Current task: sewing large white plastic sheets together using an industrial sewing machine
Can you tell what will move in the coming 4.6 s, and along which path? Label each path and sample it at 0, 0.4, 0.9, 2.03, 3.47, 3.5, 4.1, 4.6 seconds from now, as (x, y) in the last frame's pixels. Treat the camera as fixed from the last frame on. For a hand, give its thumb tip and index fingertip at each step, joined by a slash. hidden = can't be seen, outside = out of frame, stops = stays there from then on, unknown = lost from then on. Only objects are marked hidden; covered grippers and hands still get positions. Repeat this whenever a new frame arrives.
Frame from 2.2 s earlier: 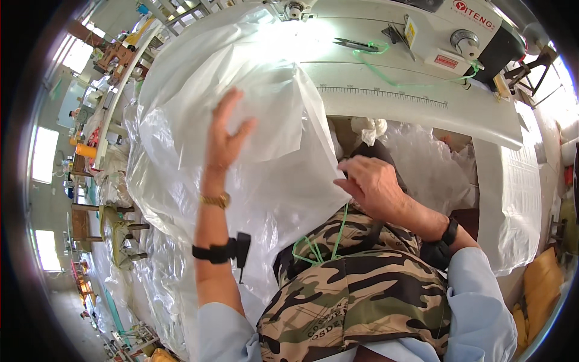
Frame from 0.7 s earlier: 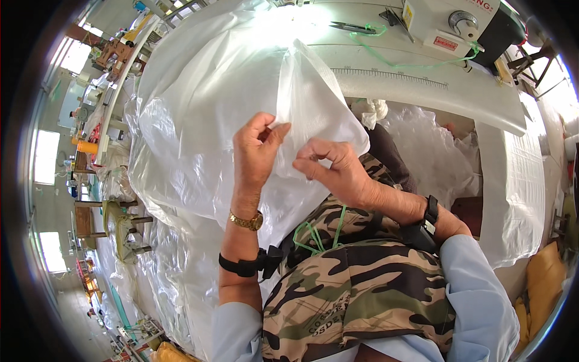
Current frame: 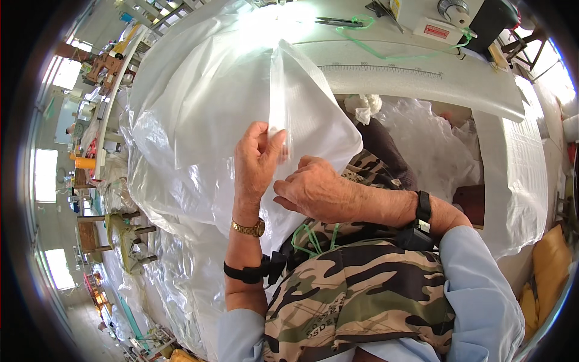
large white plastic sheet bag: (240, 134) (233, 138) (215, 144) (207, 111) (198, 133) (198, 132) (199, 131) (207, 96)
left hand: (278, 127)/(279, 137) (255, 119)/(262, 134) (274, 124)/(275, 131) (257, 152)/(250, 157) (263, 154)/(257, 132) (262, 154)/(257, 132) (271, 145)/(271, 136) (280, 147)/(279, 132)
right hand: (281, 204)/(293, 195) (348, 133)/(356, 124) (286, 166)/(297, 158) (247, 185)/(252, 182) (275, 121)/(270, 115) (275, 118)/(269, 112) (274, 87)/(271, 70) (275, 72)/(280, 45)

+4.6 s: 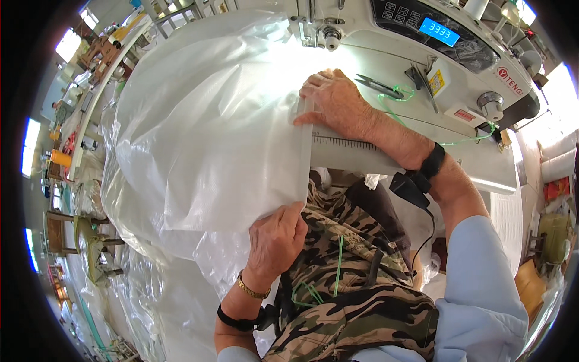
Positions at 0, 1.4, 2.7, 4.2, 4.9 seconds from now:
large white plastic sheet bag: (217, 140) (220, 121) (201, 119) (222, 167) (225, 166)
left hand: (299, 220)/(301, 204) (305, 123)/(298, 113) (294, 92)/(277, 88) (146, 100)/(143, 92) (178, 104)/(174, 114)
right hand: (298, 126)/(307, 93) (315, 91)/(312, 89) (313, 98)/(307, 90) (325, 93)/(309, 80) (329, 91)/(320, 85)

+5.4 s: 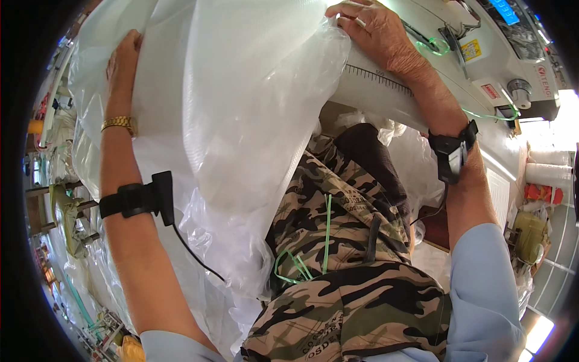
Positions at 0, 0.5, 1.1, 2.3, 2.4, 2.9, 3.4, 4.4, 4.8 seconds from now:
large white plastic sheet bag: (204, 122) (215, 113) (195, 73) (169, 118) (172, 110) (149, 124) (85, 149) (174, 135) (180, 134)
left hand: (141, 38)/(134, 48) (138, 41)/(136, 46) (123, 72)/(119, 82) (292, 242)/(294, 230) (294, 237)/(296, 227) (200, 156)/(198, 144) (149, 167)/(149, 159) (150, 130)/(158, 116) (147, 139)/(177, 123)
right hand: (342, 21)/(335, 16) (345, 16)/(339, 10) (341, 31)/(336, 26) (237, 204)/(230, 197) (235, 182)/(237, 181) unknown

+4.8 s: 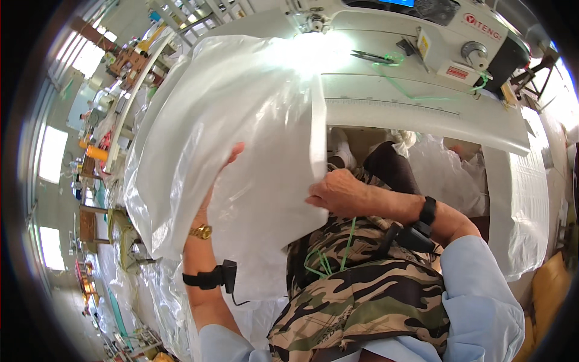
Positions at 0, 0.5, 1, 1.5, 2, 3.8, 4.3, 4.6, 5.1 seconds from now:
large white plastic sheet bag: (231, 149) (240, 143) (235, 142) (239, 150) (250, 153) (252, 153) (251, 139) stops
left hand: (211, 150)/(229, 145) (231, 136)/(256, 128) (235, 129)/(260, 122) (268, 205)/(263, 195) (231, 157)/(235, 131) (295, 162)/(291, 169) (296, 169)/(295, 174) (289, 168)/(296, 172) (292, 157)/(291, 168)
right hand: (313, 202)/(326, 199) (335, 168)/(337, 161) (308, 94)/(305, 97) (322, 258)/(318, 252) (321, 187)/(318, 172) (324, 188)/(333, 169) (310, 167)/(319, 164) (296, 188)/(301, 178) (337, 168)/(345, 159)

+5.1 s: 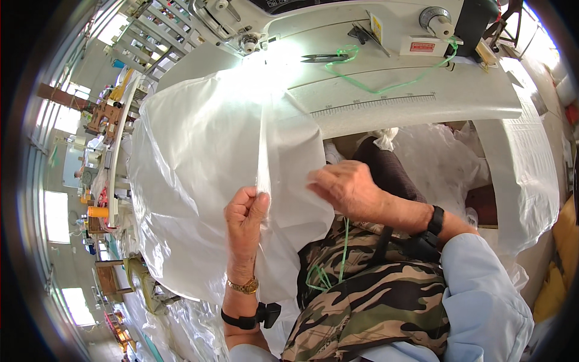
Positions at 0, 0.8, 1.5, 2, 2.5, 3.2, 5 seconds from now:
large white plastic sheet bag: (222, 186) (208, 184) (194, 161) (198, 178) (193, 189) (194, 189) (210, 193)
left hand: (265, 194)/(267, 203) (267, 193)/(271, 195) (207, 171)/(208, 170) (252, 216)/(253, 209) (262, 215)/(261, 206) (270, 201)/(256, 185) (299, 191)/(293, 174)
right hand: (313, 191)/(319, 180) (275, 227)/(282, 214) (210, 200)/(205, 198) (249, 217)/(243, 213) (274, 102)/(266, 103) (265, 94)/(263, 92) (273, 91)/(279, 75)

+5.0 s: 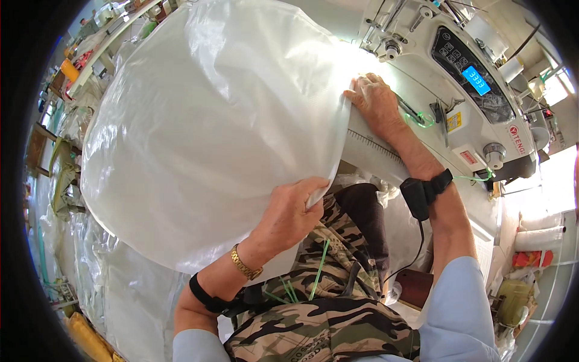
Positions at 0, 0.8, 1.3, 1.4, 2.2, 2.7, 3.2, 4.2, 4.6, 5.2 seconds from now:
large white plastic sheet bag: (213, 136) (207, 134) (217, 124) (217, 121) (210, 127) (212, 126) (209, 120) (203, 130) (198, 132) (199, 142)
left hand: (321, 201)/(326, 182) (322, 176)/(326, 161) (317, 162)/(321, 162) (318, 150)/(322, 149) (334, 88)/(332, 78) (322, 79)/(319, 68) (318, 77)/(317, 64) (318, 77)/(316, 66) (319, 77)/(317, 67) (324, 77)/(320, 69)
right hand: (346, 93)/(357, 83) (352, 88)/(359, 85) (351, 88)/(349, 84) (349, 89)/(347, 84) (346, 98)/(347, 87) (387, 187)/(400, 149) (381, 180)/(395, 144) (384, 180)/(400, 146) stops

